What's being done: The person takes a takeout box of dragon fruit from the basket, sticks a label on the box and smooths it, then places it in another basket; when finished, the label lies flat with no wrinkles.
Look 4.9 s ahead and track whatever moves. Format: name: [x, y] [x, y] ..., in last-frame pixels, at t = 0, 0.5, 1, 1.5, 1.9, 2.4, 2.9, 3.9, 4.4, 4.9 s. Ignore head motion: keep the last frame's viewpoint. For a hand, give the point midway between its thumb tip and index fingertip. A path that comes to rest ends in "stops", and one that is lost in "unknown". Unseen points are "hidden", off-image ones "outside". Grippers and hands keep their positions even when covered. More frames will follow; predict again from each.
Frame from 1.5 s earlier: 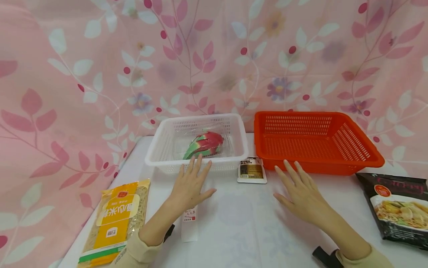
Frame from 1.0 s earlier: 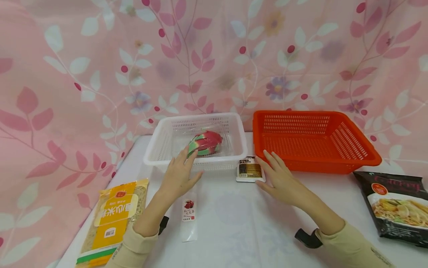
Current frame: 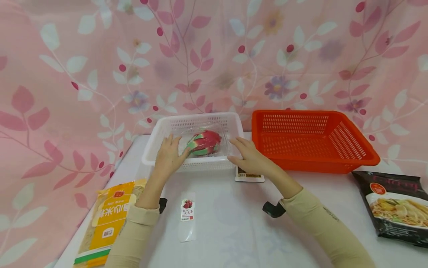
clear plastic box of dragon fruit: [202, 142] [202, 142] [202, 142] [200, 142] [199, 143] [199, 143] [198, 141] [203, 131] [211, 132] [224, 144]
left hand: [182, 142] [182, 139] [180, 138] [182, 139] [183, 139] [184, 140] [184, 138] [181, 128] [187, 129] [198, 145]
right hand: [228, 150] [222, 139] [215, 134] [212, 136] [212, 136] [211, 137] [211, 135] [219, 124] [230, 126] [248, 146]

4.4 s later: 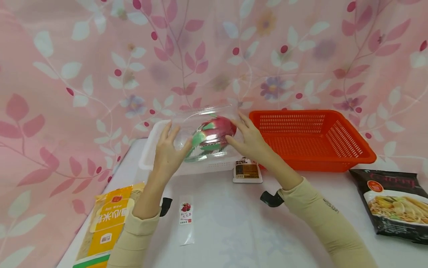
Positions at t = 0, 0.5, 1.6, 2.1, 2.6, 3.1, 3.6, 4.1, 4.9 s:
clear plastic box of dragon fruit: [207, 135] [221, 146] [246, 195] [251, 207] stops
left hand: [183, 132] [195, 148] [219, 203] [227, 222] [226, 221] [221, 222] [196, 217] [186, 209] [188, 212]
right hand: [226, 128] [244, 147] [275, 201] [276, 214] [275, 215] [275, 218] [270, 228] [267, 239] [266, 240]

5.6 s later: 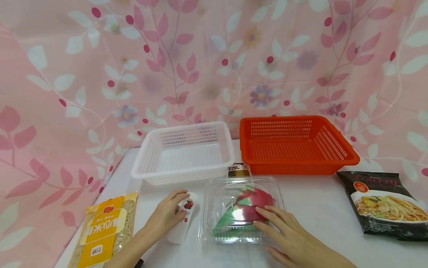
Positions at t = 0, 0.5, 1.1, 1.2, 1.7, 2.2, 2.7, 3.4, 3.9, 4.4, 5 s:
dragon fruit label sticker: [187, 209] [189, 205] [205, 219] [213, 223] [226, 230] [230, 232] [233, 234] [233, 232] [234, 228] [231, 231] [237, 233]
white label backing paper strip: [183, 219] [185, 211] [188, 226] [198, 230] [218, 234] [221, 238] [226, 239] [228, 221] [221, 216] [212, 218] [191, 216]
left hand: [185, 205] [189, 201] [208, 213] [216, 218] [231, 225] [235, 227] [238, 227] [239, 230] [228, 225] [219, 223] [197, 210]
right hand: [258, 241] [255, 239] [247, 226] [246, 225] [241, 231] [242, 231] [243, 226] [244, 227] [244, 229] [244, 232] [245, 228]

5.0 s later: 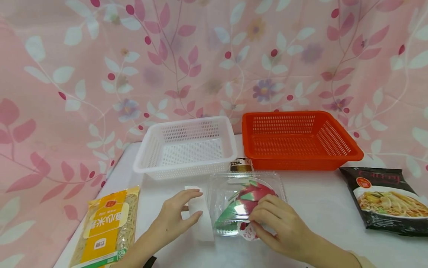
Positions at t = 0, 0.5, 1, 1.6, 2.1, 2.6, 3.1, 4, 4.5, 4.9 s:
dragon fruit label sticker: [248, 231] [249, 222] [251, 218] [252, 217] [252, 216] [251, 212] [250, 201] [247, 190] stops
white label backing paper strip: [201, 213] [188, 212] [184, 213] [183, 222] [180, 215] stops
left hand: [200, 205] [185, 200] [184, 206] [179, 222] [187, 208] [210, 210] [241, 216] [251, 213] [247, 212] [245, 208]
right hand: [250, 224] [253, 219] [255, 216] [255, 215] [254, 213] [253, 210] [252, 198] [251, 191] [251, 187] [250, 185]

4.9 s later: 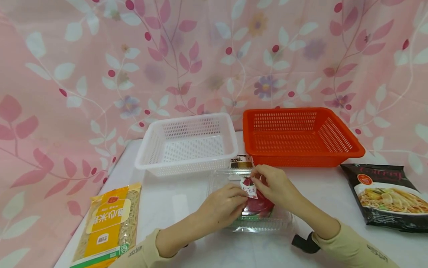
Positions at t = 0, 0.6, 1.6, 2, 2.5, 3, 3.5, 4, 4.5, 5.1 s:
clear plastic box of dragon fruit: [248, 199] [248, 199] [248, 199] [248, 199] [248, 199] [250, 200] [250, 199] [250, 201] [251, 202] [260, 196]
dragon fruit label sticker: [249, 188] [248, 189] [248, 189] [249, 190] [248, 190] [248, 190] [247, 190] [248, 191] [251, 192] [261, 185]
left hand: [246, 205] [244, 205] [258, 215] [260, 216] [258, 219] [228, 199] [222, 195] [226, 196] [231, 198] [239, 193]
right hand: [251, 182] [249, 182] [246, 182] [247, 182] [254, 185] [270, 187] [270, 193] [269, 195] [271, 196] [282, 190]

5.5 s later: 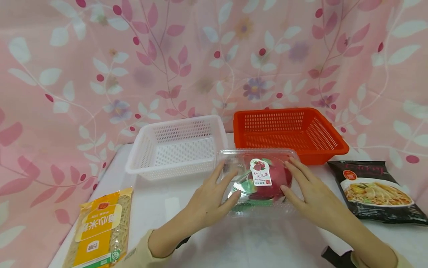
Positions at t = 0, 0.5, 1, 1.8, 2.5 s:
clear plastic box of dragon fruit: [259, 182] [269, 157] [276, 140] [283, 125] [279, 133]
dragon fruit label sticker: [260, 172] [270, 147] [278, 131] [285, 114] [279, 124]
left hand: [238, 181] [246, 154] [256, 137] [266, 118] [263, 127]
right hand: [282, 176] [292, 152] [299, 135] [306, 113] [296, 125]

